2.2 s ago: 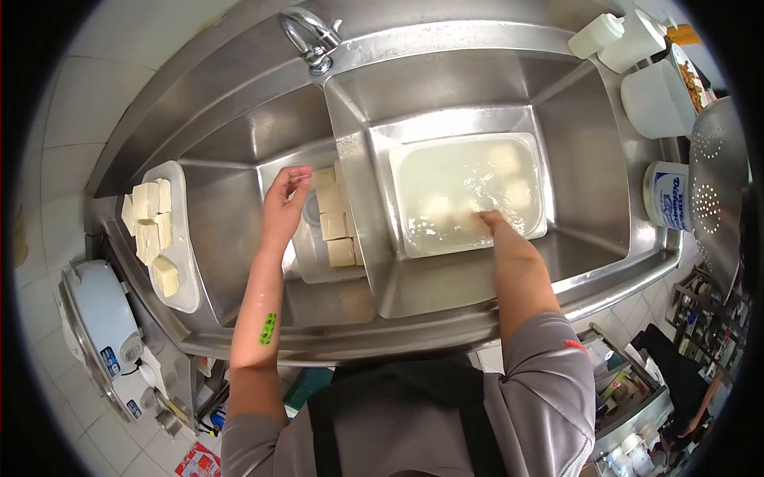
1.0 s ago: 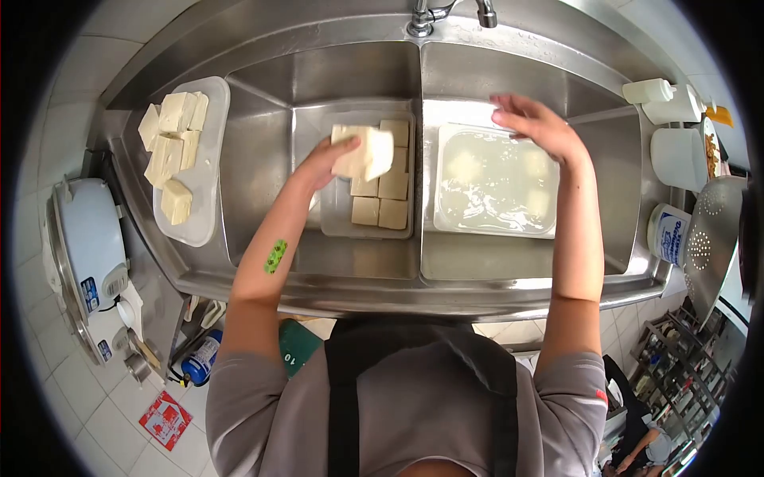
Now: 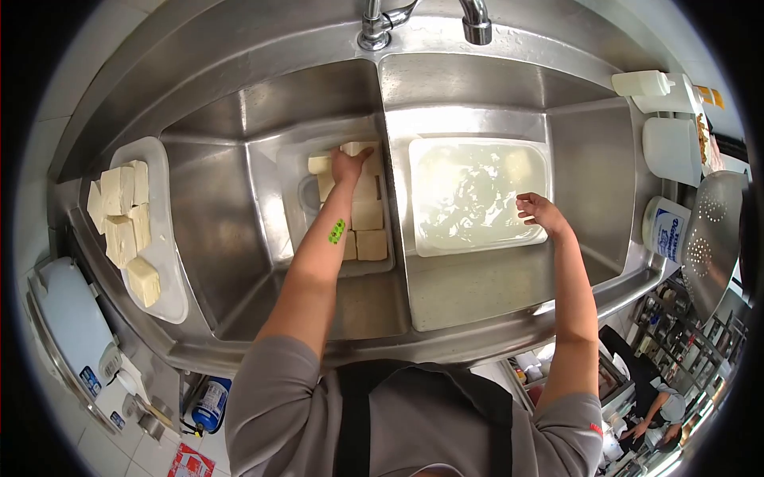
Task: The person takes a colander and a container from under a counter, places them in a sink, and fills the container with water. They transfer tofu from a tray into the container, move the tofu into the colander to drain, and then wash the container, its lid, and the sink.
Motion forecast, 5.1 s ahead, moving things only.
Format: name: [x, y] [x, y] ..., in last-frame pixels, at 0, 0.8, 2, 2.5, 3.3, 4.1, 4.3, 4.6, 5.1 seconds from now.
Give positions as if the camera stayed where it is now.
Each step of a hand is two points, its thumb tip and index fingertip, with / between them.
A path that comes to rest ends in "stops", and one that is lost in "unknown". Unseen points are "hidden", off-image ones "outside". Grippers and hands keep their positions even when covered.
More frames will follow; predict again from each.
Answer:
white tofu block: [519, 163] [524, 159] [506, 159] [300, 200] [332, 177] [330, 182] stops
white tofu block: [438, 179] [438, 179] [438, 179] [438, 179] [438, 179] [438, 179] [434, 182] [431, 181] [461, 178]
left hand: [371, 151]/[341, 147] [357, 180]/[346, 161] [415, 204]/[419, 184] [301, 193]/[305, 178] [331, 174]/[329, 171] [336, 166]/[305, 164] [337, 166]/[305, 166] [316, 153]/[285, 155] [414, 158]/[395, 142]
right hand: [519, 202]/[518, 201] [510, 172]/[525, 154] [516, 171]/[505, 150] [316, 229]/[339, 160] [528, 234]/[522, 223] [447, 198]/[445, 182] [441, 191]/[439, 172] [433, 195]/[439, 163] [472, 205]/[459, 144]

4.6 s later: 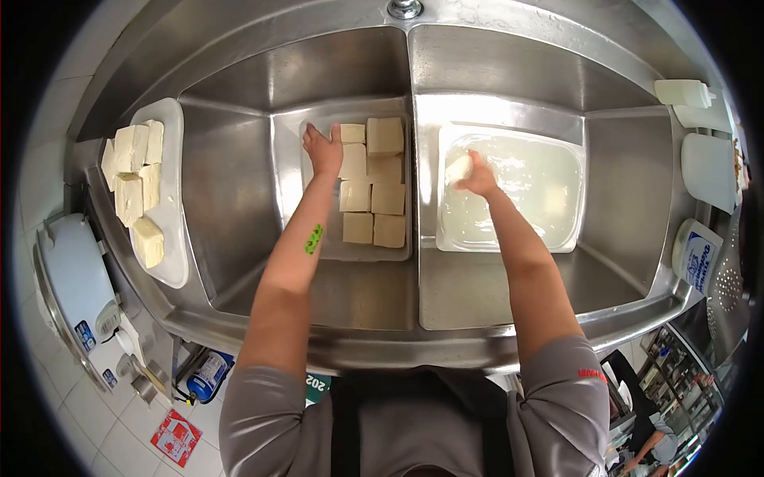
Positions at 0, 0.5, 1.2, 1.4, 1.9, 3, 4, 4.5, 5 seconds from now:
white tofu block: [460, 171] [491, 159] [377, 189] [388, 178] [380, 163] stops
white tofu block: [555, 198] hidden hidden hidden [564, 213] [532, 167] [303, 145] [313, 130] [309, 141]
left hand: [339, 127]/[307, 127] [438, 126]/[420, 111] [375, 188]/[365, 177] [388, 182]/[378, 173] [398, 168]/[398, 172] [375, 140]/[378, 124] [314, 144]/[292, 142] [329, 130]/[305, 129] [169, 199]/[133, 186]
right hand: [461, 186]/[470, 153] [501, 190]/[491, 124] [523, 214]/[527, 180] [542, 233]/[548, 211] [552, 224]/[560, 210] [536, 186]/[543, 154] [366, 203]/[364, 169] [379, 194]/[378, 177] [373, 196]/[377, 188]

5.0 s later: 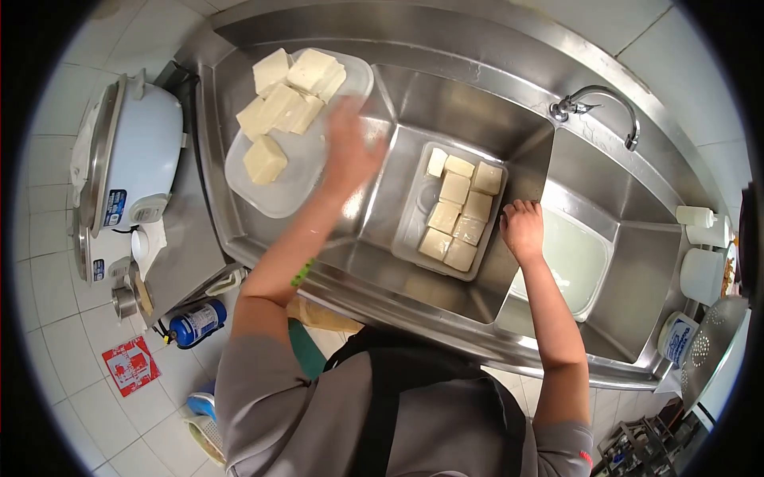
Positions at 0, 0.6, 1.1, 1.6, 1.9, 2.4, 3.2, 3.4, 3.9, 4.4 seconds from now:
white tofu block: [281, 109] [279, 106] [379, 164] [462, 246] [460, 254] stops
white tofu block: [265, 160] [265, 160] [265, 160] [265, 160] [265, 160] [268, 155] [365, 169] [420, 213] [431, 249] [434, 245]
left hand: [382, 137]/[364, 103] [299, 121]/[271, 86] [378, 189]/[364, 126] [316, 212]/[312, 171] [252, 196]/[244, 176] [273, 168]/[243, 140] [367, 198]/[329, 142] [361, 211]/[335, 163] [277, 202]/[263, 181] [260, 132]/[236, 104]
right hand: [506, 218]/[510, 215] [504, 219]/[508, 214] [392, 150]/[380, 153] [461, 253]/[456, 237] [460, 262]/[459, 248] [452, 236]/[456, 226] [346, 175]/[347, 161] [414, 221]/[404, 198] [420, 255]/[411, 242] [434, 260]/[418, 243]

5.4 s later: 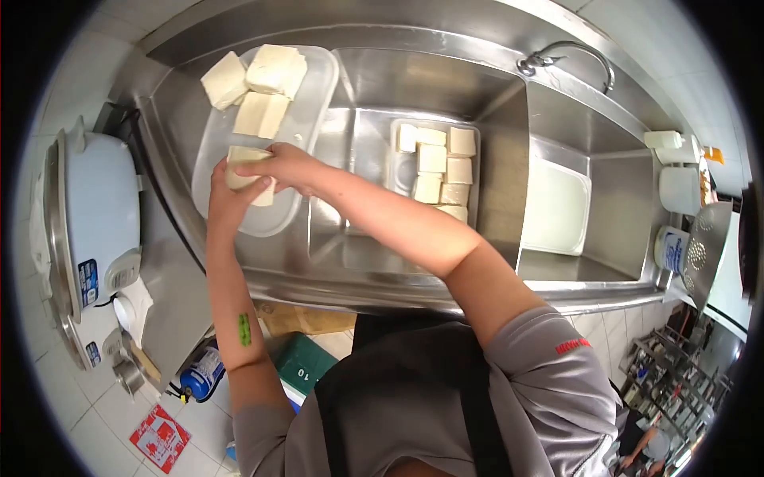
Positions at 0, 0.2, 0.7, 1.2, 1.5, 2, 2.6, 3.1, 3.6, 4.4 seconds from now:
white tofu block: [428, 220] [428, 220] [428, 220] [428, 220] [428, 220] [428, 220] [428, 220] [428, 220] [429, 219] [461, 192]
white tofu block: [251, 174] [348, 160] [432, 185] stops
white tofu block: [275, 69] [275, 69] [275, 69] [275, 69] [275, 69] [280, 61] [385, 93] [462, 167] [525, 179] [559, 192]
left hand: [266, 180]/[238, 157] [311, 204]/[292, 162] [299, 198]/[295, 178] [285, 188]/[280, 179] [276, 175]/[269, 166] [296, 69]/[255, 44] [398, 116]/[370, 53] [423, 210]/[418, 199] [438, 219]/[421, 216] [456, 204]/[455, 180]
right hand: [249, 164]/[259, 161] [361, 160]/[350, 145] [432, 187]/[438, 171] [427, 194]/[429, 178] [429, 193]/[438, 176] [412, 155]/[416, 143] [411, 76]/[380, 91] [464, 177]/[461, 158] [529, 194]/[528, 170] [562, 206]/[561, 179]

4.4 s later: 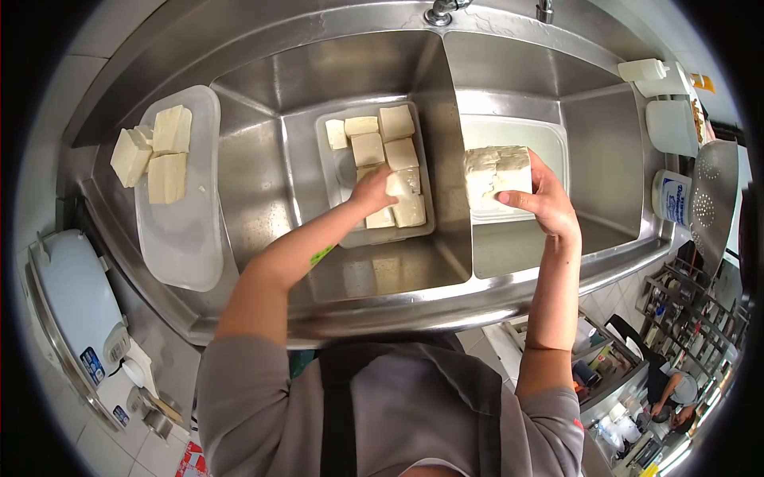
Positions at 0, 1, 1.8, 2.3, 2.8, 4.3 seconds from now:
white tofu block: [498, 178] [379, 189] [373, 219] [371, 212] [362, 221] [362, 221]
white tofu block: [130, 156] [130, 156] [130, 156] [129, 153] [131, 145] [342, 233]
left hand: [396, 200]/[389, 172] [352, 169]/[355, 160] [187, 226]/[189, 215] [118, 174]/[122, 183] [117, 149]/[123, 153] [172, 210]/[172, 204]
right hand: [502, 199]/[499, 157] [397, 206]/[382, 177] [381, 230]/[372, 206] [361, 231]/[362, 227] [301, 179]/[302, 167] [342, 232]/[338, 236]

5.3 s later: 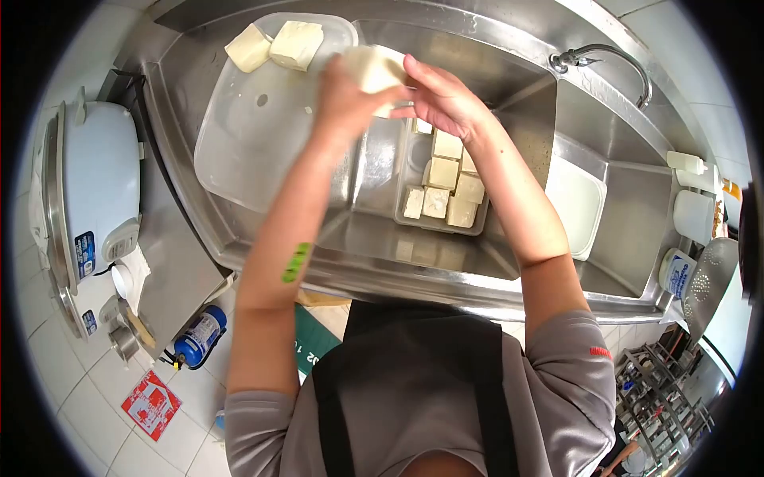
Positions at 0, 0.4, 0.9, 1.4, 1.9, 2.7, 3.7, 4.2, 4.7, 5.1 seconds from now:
white tofu block: [375, 74] [436, 150] [420, 170] stops
white tofu block: [248, 48] [248, 48] [248, 48] [252, 41] [298, 66] [426, 145] stops
white tofu block: [296, 44] [296, 44] [296, 44] [296, 44] [296, 44] [296, 44] [302, 39] [386, 52] [453, 130] [449, 136]
left hand: [401, 93]/[357, 64] [370, 118]/[346, 99] [274, 84]/[254, 73] [263, 60]/[245, 35] [318, 68]/[297, 56] [322, 147]/[313, 132] [318, 50]/[284, 21] [389, 40]/[362, 37] [308, 118]/[312, 113] [214, 175]/[206, 177]
right hand: [403, 67]/[384, 71] [419, 150]/[441, 134] [408, 171]/[420, 157] [428, 149]/[440, 132] [388, 85]/[386, 65] [416, 138]/[424, 133] [424, 114]/[434, 104] [443, 57]/[425, 64] [445, 121]/[466, 123] [452, 126]/[471, 117]

